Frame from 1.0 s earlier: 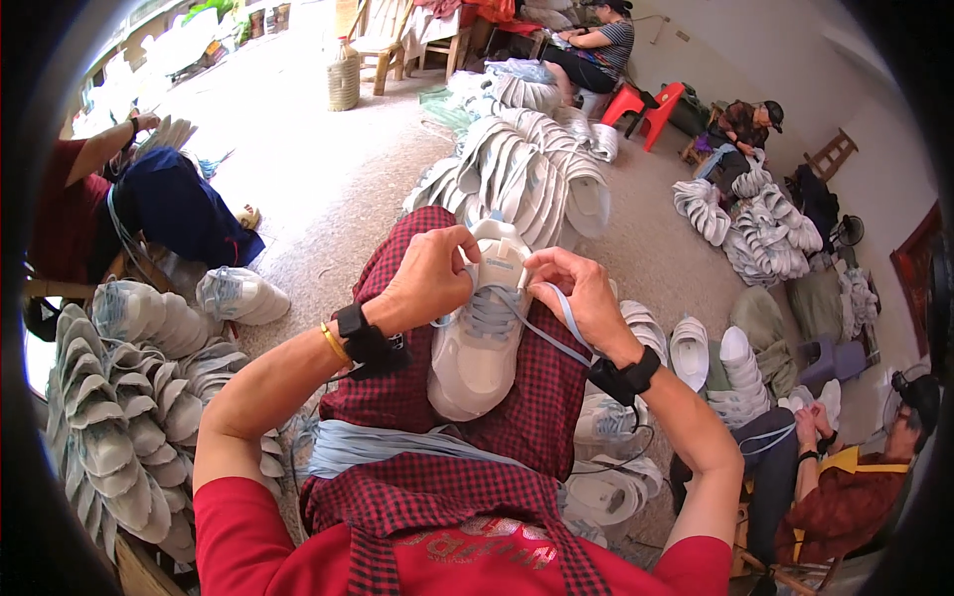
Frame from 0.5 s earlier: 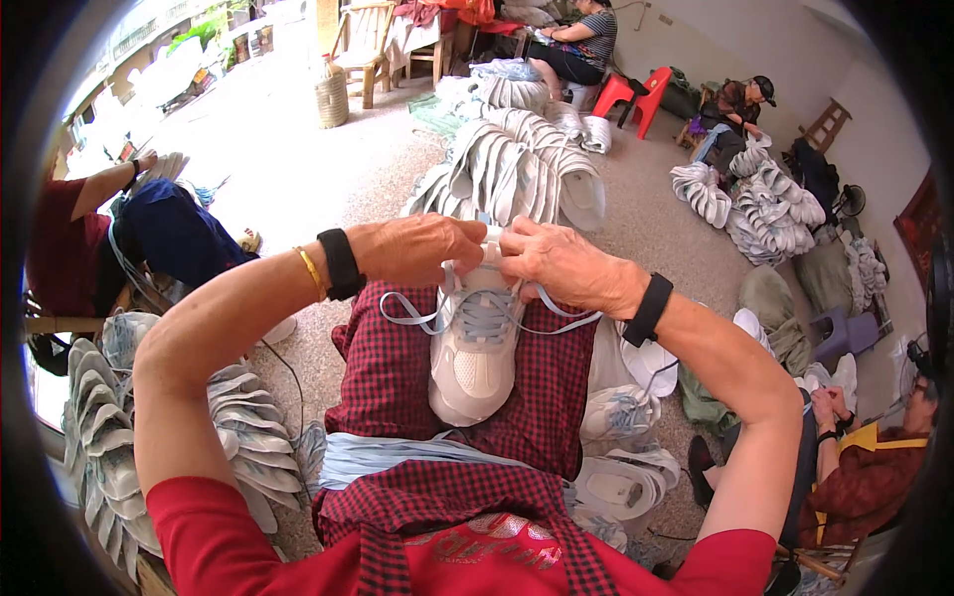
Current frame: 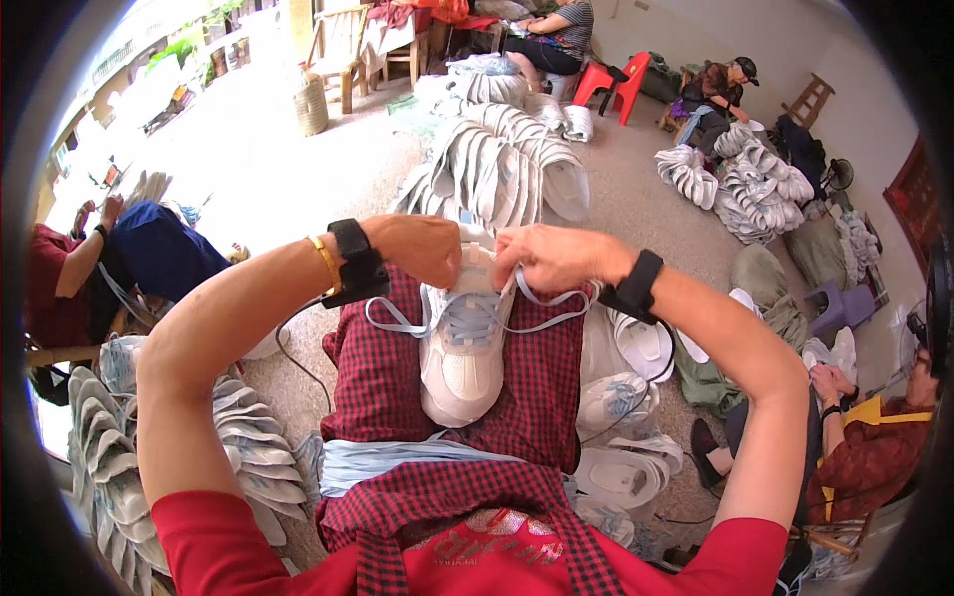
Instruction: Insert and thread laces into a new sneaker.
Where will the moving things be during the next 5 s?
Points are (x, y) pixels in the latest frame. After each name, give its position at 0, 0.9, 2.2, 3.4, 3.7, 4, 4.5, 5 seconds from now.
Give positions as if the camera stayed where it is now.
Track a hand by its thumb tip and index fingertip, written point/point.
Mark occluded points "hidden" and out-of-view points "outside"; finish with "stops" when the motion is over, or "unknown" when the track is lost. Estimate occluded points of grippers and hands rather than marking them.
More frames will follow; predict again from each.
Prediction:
left hand: (442, 274)/(436, 278) (522, 36)/(523, 61) (360, 261)/(361, 229) (276, 252)/(279, 245) (419, 238)/(428, 231) (478, 271)/(486, 265) (488, 276)/(489, 274) (414, 222)/(404, 221)
right hand: (527, 275)/(501, 285) outside (560, 260)/(555, 238) (614, 267)/(609, 255) (518, 277)/(519, 271) (513, 280)/(509, 274) (512, 281)/(507, 258) (520, 275)/(507, 264)

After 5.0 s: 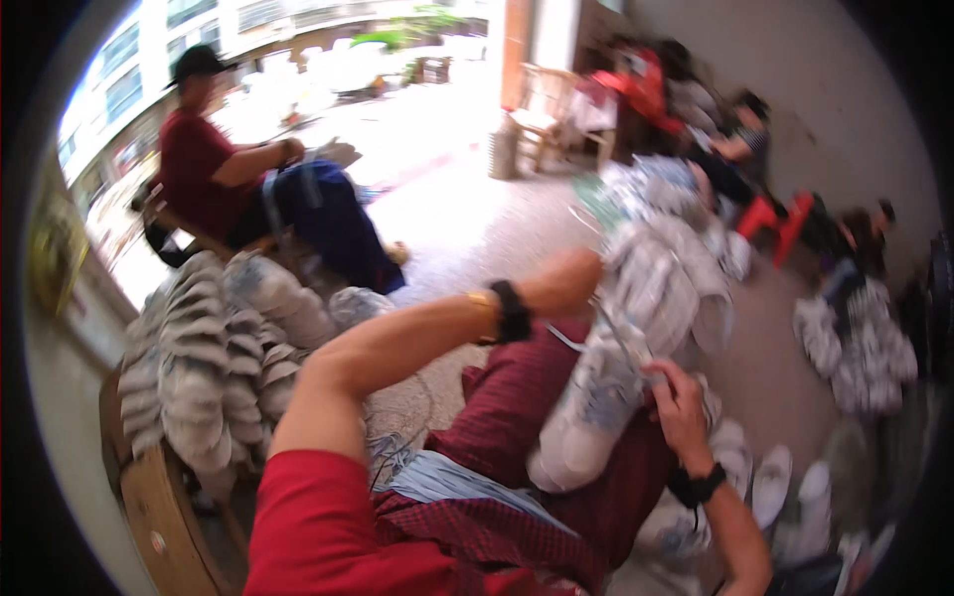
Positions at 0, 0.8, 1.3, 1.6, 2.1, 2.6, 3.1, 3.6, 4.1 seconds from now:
white sneaker upper: (592, 411) (586, 411) (584, 414) (587, 413) (582, 431) (580, 424) (591, 410) (592, 403) (611, 385)
light blue shoelace: (608, 387) (598, 391) (594, 394) (596, 394) (601, 400) (596, 396) (606, 387) (607, 380) (638, 364)
left hand: (584, 301)/(575, 297) (579, 327)/(579, 329) (580, 352)/(577, 347) (583, 354)/(583, 349) (585, 363)/(589, 359) (580, 352)/(589, 344) (564, 341)/(564, 334) (540, 342)/(546, 333) (558, 310)/(564, 313)
right hand: (653, 381)/(645, 368) (617, 343)/(610, 334) (608, 362)/(603, 336) (608, 359)/(605, 329) (610, 360)/(611, 330) (612, 355)/(612, 331) (687, 364)/(689, 361) (636, 334)/(628, 339) (667, 321)/(655, 318)

